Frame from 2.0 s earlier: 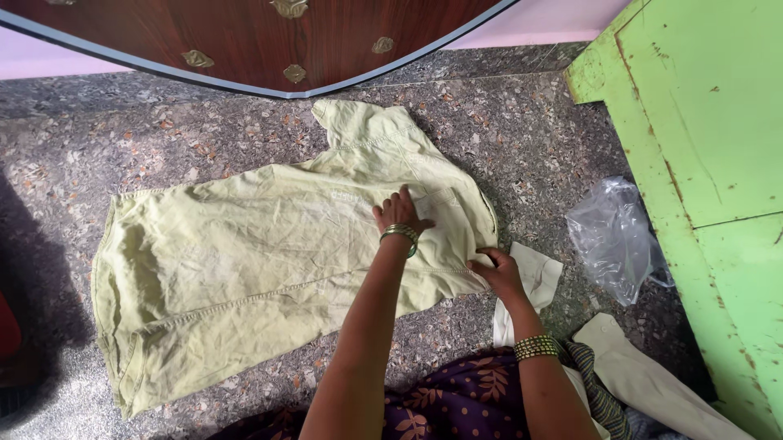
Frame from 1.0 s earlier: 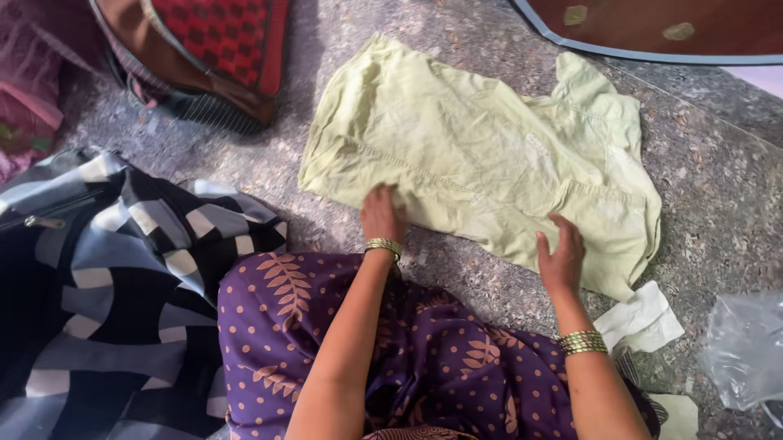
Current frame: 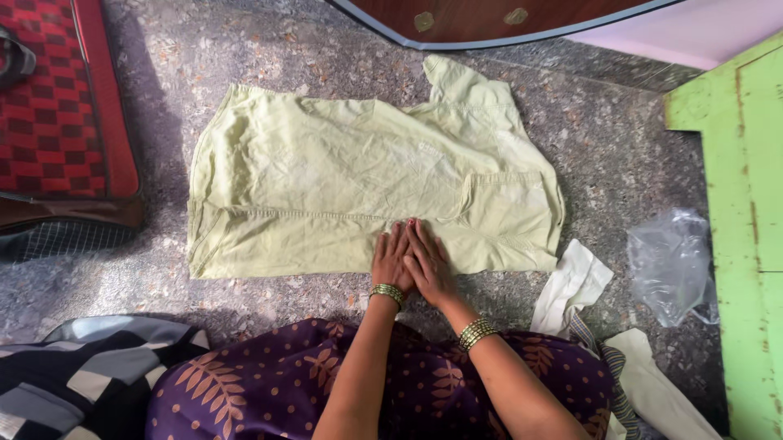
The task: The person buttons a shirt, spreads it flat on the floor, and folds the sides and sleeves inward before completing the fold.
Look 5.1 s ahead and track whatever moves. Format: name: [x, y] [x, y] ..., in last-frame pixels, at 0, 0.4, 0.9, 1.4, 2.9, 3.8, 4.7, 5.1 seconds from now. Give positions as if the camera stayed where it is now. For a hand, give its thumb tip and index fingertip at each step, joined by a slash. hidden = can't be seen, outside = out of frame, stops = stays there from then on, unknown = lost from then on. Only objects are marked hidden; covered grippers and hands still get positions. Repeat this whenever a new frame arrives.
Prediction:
pale green short-sleeved shirt: [373, 183] [378, 178] [365, 175] [373, 186] [382, 183] [374, 184] [371, 201] [349, 225]
left hand: [418, 252]/[413, 223] [334, 229]/[317, 203] [227, 226]/[194, 206] [412, 248]/[408, 218] [385, 226]/[386, 197] [250, 224]/[213, 211] [212, 251]/[178, 247] [395, 205]/[388, 172]
right hand: [413, 248]/[416, 221] [442, 241]/[458, 210] [460, 230]/[485, 202] [403, 240]/[409, 211] [469, 208]/[480, 182] [468, 232]/[485, 197] [492, 274]/[489, 267] [471, 175]/[475, 163]

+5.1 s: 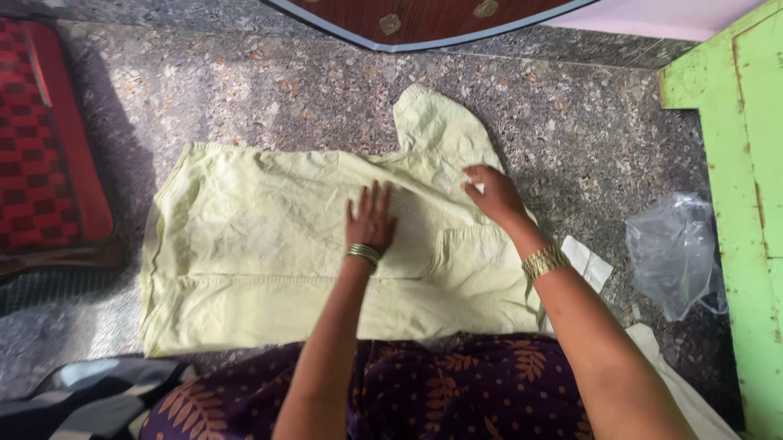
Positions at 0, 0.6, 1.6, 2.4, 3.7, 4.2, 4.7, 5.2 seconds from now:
pale green short-sleeved shirt: [343, 244] [345, 237] [344, 237] [353, 246] [346, 254] [344, 254] [354, 256] [356, 259]
left hand: [389, 221]/[380, 187] [415, 219]/[404, 183] [416, 221]/[406, 186] [430, 210]/[444, 195] [175, 210]/[166, 208] [189, 222]/[171, 227] [190, 210]/[173, 217] [197, 223]/[192, 229]
right hand: [464, 186]/[468, 174] [495, 107]/[502, 104] [465, 88]/[470, 84] [493, 185]/[506, 187] [510, 222]/[519, 206] [497, 207]/[515, 214] [509, 185]/[511, 185] [507, 232]/[519, 230]

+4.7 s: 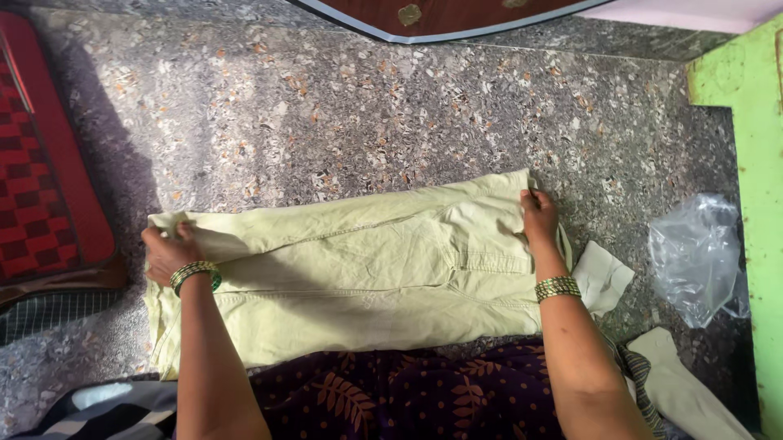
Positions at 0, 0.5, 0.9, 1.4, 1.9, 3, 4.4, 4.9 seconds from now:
left hand: [183, 222]/[164, 229] [190, 236]/[185, 242] [197, 237]/[186, 244] [195, 240]/[185, 245] [211, 239]/[174, 236] [386, 224]/[375, 195] [403, 243]/[405, 211] [470, 300]/[485, 268]
right hand: [524, 191]/[526, 191] [523, 244]/[533, 240] [533, 236]/[531, 243] [521, 236]/[531, 237] [542, 257]/[559, 248] [450, 224]/[471, 193] [516, 265]/[530, 271] [522, 291]/[528, 288]

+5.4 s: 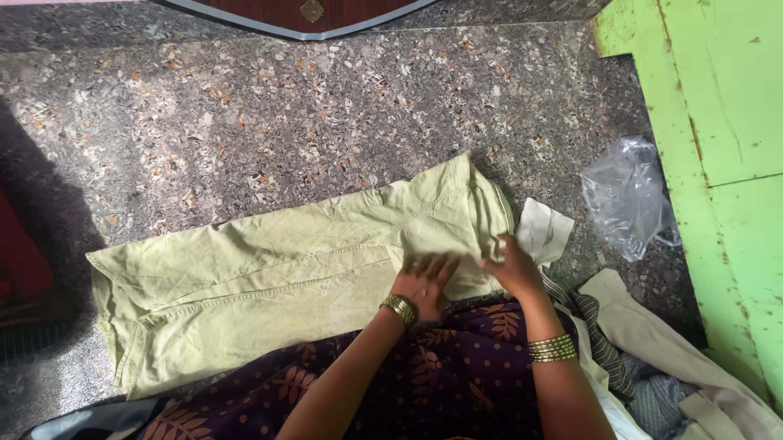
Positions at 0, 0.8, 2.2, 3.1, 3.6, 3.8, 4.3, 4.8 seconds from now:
pale green short-sleeved shirt: [306, 269] [299, 281] [279, 280] [296, 279] [302, 245] [298, 231] [297, 225] [296, 224]
left hand: [441, 286]/[456, 248] [373, 228]/[358, 197] [283, 233]/[263, 205] [337, 234]/[327, 207] [397, 222]/[385, 189] [396, 205]/[384, 171] [325, 203]/[306, 173] [279, 212]/[259, 187]
right hand: [479, 251]/[494, 231] [399, 217]/[412, 180] [325, 233]/[330, 198] [384, 228]/[397, 197] [395, 211]/[405, 179] [395, 192]/[405, 160] [324, 202]/[318, 170] [354, 197]/[362, 158]

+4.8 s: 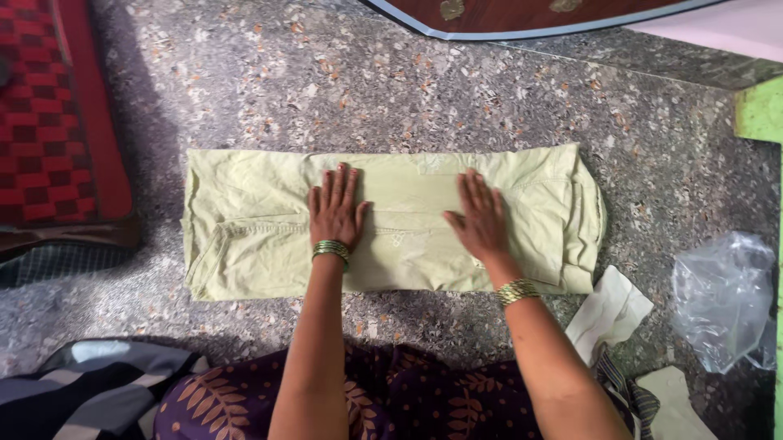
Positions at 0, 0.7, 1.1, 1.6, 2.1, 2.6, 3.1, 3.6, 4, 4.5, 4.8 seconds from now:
pale green short-sleeved shirt: [391, 222] [385, 223] [392, 218] [401, 237] [409, 282] [409, 282] [409, 282] [409, 282] [383, 227] [391, 229] [398, 225]
left hand: [364, 200]/[352, 170] [248, 196]/[214, 174] [440, 219]/[433, 186] [330, 233]/[299, 203] [362, 288]/[331, 254] [390, 343]/[360, 305] [415, 325]/[400, 283] [394, 255]/[382, 219] [400, 215]/[392, 182] [287, 210]/[266, 183] [259, 209]/[231, 186]
right hand: [443, 210]/[462, 173] [481, 208]/[507, 176] [464, 220]/[480, 188] [484, 281]/[504, 249] [482, 329]/[497, 298] [452, 373]/[464, 343] [455, 346]/[474, 313] [410, 250]/[410, 224] [394, 218]/[401, 187] [460, 221]/[487, 192] [494, 223]/[517, 198]

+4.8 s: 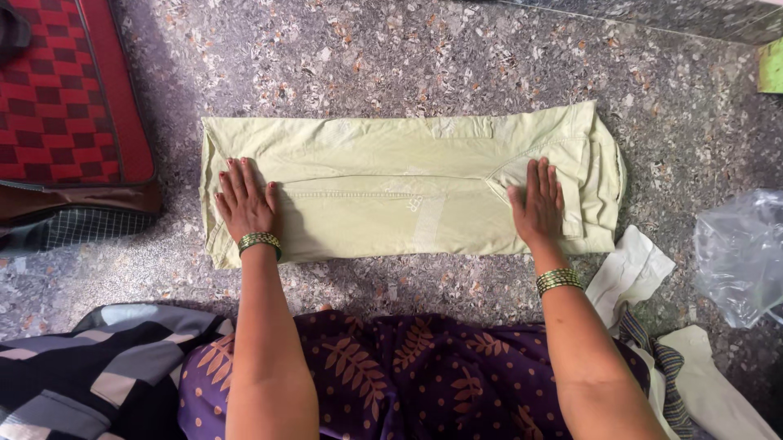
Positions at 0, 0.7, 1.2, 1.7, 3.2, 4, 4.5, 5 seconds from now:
left hand: [270, 182]/[242, 160] [391, 174]/[372, 141] [272, 175]/[241, 152] [415, 170]/[408, 135] [315, 155]/[286, 131] [535, 152]/[537, 149] [541, 225]/[546, 205] [491, 227]/[503, 195]
right hand: [511, 187]/[535, 160] [452, 177]/[477, 144] [486, 183]/[521, 156] [440, 169]/[448, 139] [627, 159]/[633, 144] [612, 165]/[610, 157] [589, 179]/[602, 177] [545, 227]/[573, 211]

